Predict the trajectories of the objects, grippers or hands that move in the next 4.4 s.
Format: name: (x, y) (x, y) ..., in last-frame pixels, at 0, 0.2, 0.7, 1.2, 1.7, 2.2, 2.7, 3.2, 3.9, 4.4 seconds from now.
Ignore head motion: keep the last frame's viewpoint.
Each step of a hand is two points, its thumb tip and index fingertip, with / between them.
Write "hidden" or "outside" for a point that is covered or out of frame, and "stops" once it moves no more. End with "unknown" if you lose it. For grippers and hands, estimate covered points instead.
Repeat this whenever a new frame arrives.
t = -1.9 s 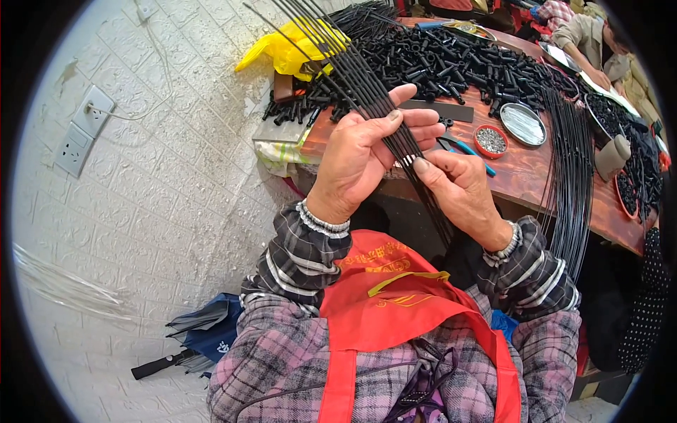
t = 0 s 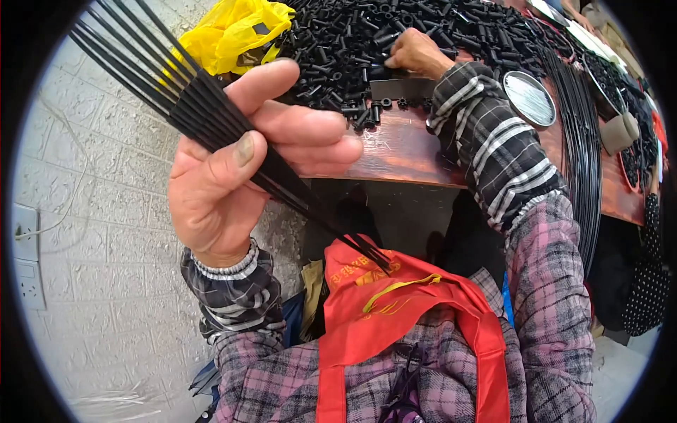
bundle of black umbrella ribs: (238, 143) (292, 100) (419, 90) (399, 86) (369, 142) (393, 137) (415, 139) (420, 139) (422, 133) (423, 131)
blue-handled pliers: (466, 145) (466, 145) (466, 145) (466, 145) (466, 145) (466, 145) (450, 133) (463, 130) (479, 144) (479, 144)
left hand: (246, 153)/(289, 66) (304, 84)/(344, 30) outside (419, 55)/(434, 45) (368, 157)/(368, 131) (405, 68)/(416, 47) (416, 69)/(430, 56) (436, 74)/(450, 63) (440, 74)/(450, 74) (449, 78)/(459, 78)
right hand: (399, 76)/(403, 65) (385, 65)/(390, 59) (432, 127)/(403, 121) (404, 155)/(408, 157) (404, 207)/(401, 201) (410, 218)/(408, 214) (447, 178)/(454, 164) (469, 165)/(485, 157) (443, 70)/(437, 58) (442, 63)/(435, 59)

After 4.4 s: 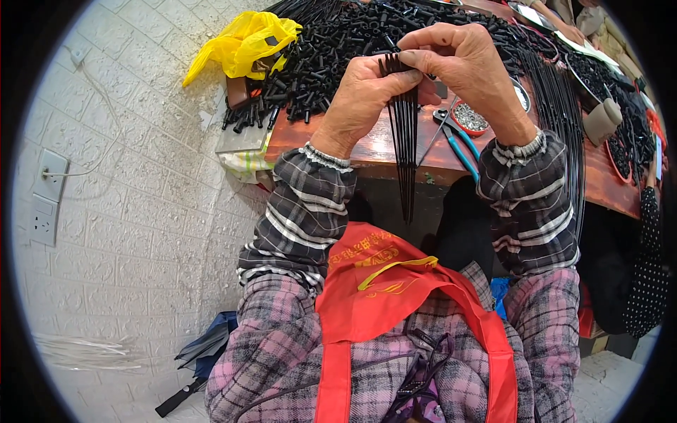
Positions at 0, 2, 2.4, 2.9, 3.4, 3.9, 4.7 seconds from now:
left hand: (426, 81)/(436, 80) (385, 64)/(406, 68) unknown
right hand: (417, 67)/(413, 65) (460, 95)/(477, 93) (461, 104)/(471, 101) (439, 77)/(453, 85) (514, 106)/(516, 98) (518, 96)/(518, 94) (467, 84)/(437, 63)

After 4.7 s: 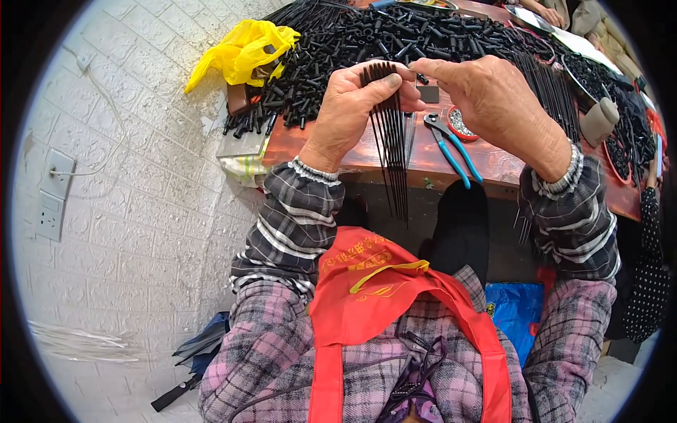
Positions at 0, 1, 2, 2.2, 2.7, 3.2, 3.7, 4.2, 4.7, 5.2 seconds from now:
bundle of black umbrella ribs: (390, 137) (392, 138) (400, 138) (401, 139) (404, 136) (405, 138) (409, 138) (410, 139) (399, 137) (383, 159)
thin silver wire: (402, 67) (398, 63) (417, 65) (418, 65) (418, 65) (417, 62) (421, 61) (416, 63) (386, 61) (372, 134)
left hand: (405, 83)/(417, 84) (408, 83)/(422, 85) (429, 93)/(437, 87) (431, 92)/(436, 93) (435, 88)/(430, 96) (430, 85)/(431, 89) (436, 85)/(433, 90) (434, 95)/(442, 100) (413, 79)/(429, 78) (422, 138)/(420, 102)
right hand: (456, 89)/(425, 70) (458, 83)/(421, 65) (457, 73)/(434, 63) (456, 75)/(434, 65) (455, 78)/(434, 67) (446, 51)/(427, 39) (451, 71)/(436, 57) (422, 43)/(402, 8) (410, 169)/(423, 155) (384, 188)/(383, 175)

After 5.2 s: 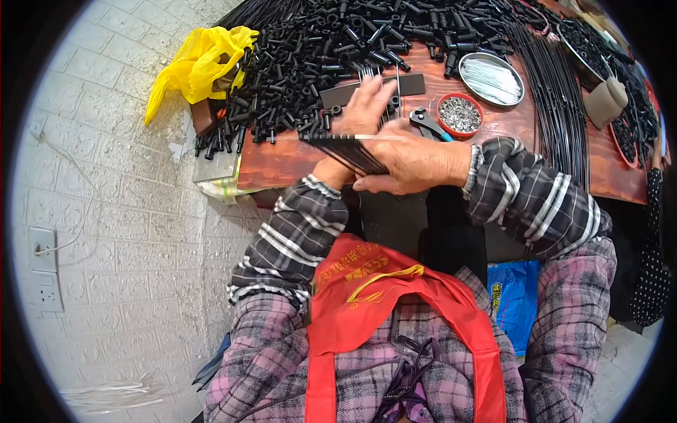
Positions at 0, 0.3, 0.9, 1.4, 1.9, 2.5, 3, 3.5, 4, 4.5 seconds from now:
bundle of black umbrella ribs: (365, 161) (369, 216) (382, 196) (367, 176) (376, 217) (372, 208) (368, 201) (381, 216) (380, 217) (377, 186)
thin silver wire: (349, 136) (365, 251) (376, 239) (321, 83) (326, 348) (317, 232) (314, 152) (317, 350) (318, 340) (331, 122)
left hand: (407, 128)/(401, 89) (413, 131)/(415, 106) (406, 129)/(397, 97) (401, 142)/(393, 112) (399, 144)/(393, 113) unknown
right hand: (370, 197)/(367, 180) (394, 219)/(383, 210) (461, 118)/(458, 106) (507, 90)/(506, 87) (447, 84)/(450, 83) (411, 92)/(392, 91) (416, 89)/(393, 91) (405, 88)/(388, 88) (385, 66)/(378, 64) (490, 77)/(493, 71)

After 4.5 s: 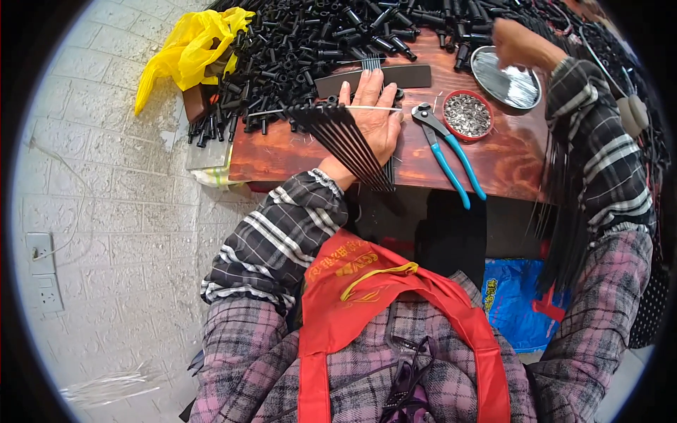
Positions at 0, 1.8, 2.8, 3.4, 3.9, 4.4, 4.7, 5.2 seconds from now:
bundle of black umbrella ribs: (372, 178) (391, 191) (396, 204) stops
thin silver wire: (326, 108) (358, 212) (384, 282) (371, 287) (364, 290) (368, 290) stops
left hand: (405, 124)/(400, 94) (412, 127)/(407, 99) (417, 133)/(412, 104) stops
right hand: (502, 69)/(506, 63) (425, 69)/(405, 64) (430, 71)/(408, 66) (433, 66)/(404, 65) (417, 69)/(396, 65) (424, 67)/(404, 64) stops

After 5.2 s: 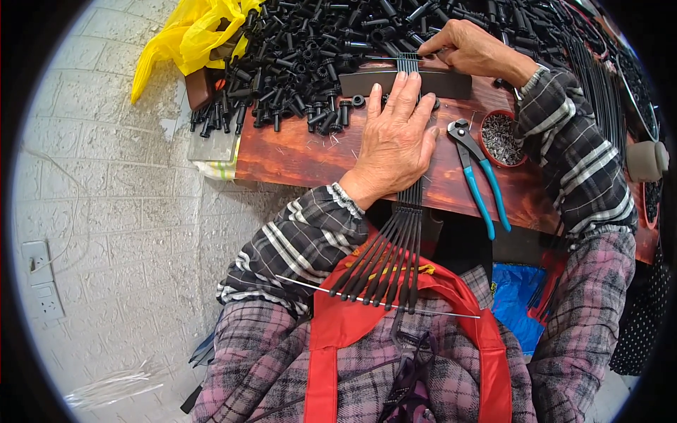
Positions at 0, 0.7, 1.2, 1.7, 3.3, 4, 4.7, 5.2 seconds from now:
bundle of black umbrella ribs: (408, 215) (406, 216) (405, 213) (389, 170) (453, 275) (328, 102) (429, 150) (453, 230)
thin silver wire: (376, 304) (370, 307) (367, 298) (364, 154) hidden hidden hidden hidden
thin silver wire: (406, 57) (400, 58) (395, 54) (394, 45) (438, 295) hidden hidden hidden
left hand: (439, 139)/(435, 107) (437, 141)/(435, 108) (435, 139)/(435, 106) (432, 116)/(433, 82) (535, 198)/(542, 206) (255, 97)/(279, 90) (491, 238)/(512, 221) (452, 242)/(457, 232)
right hand: (451, 65)/(430, 60) (447, 66)/(426, 62) (430, 56)/(416, 54) (439, 242)/(399, 187) unknown

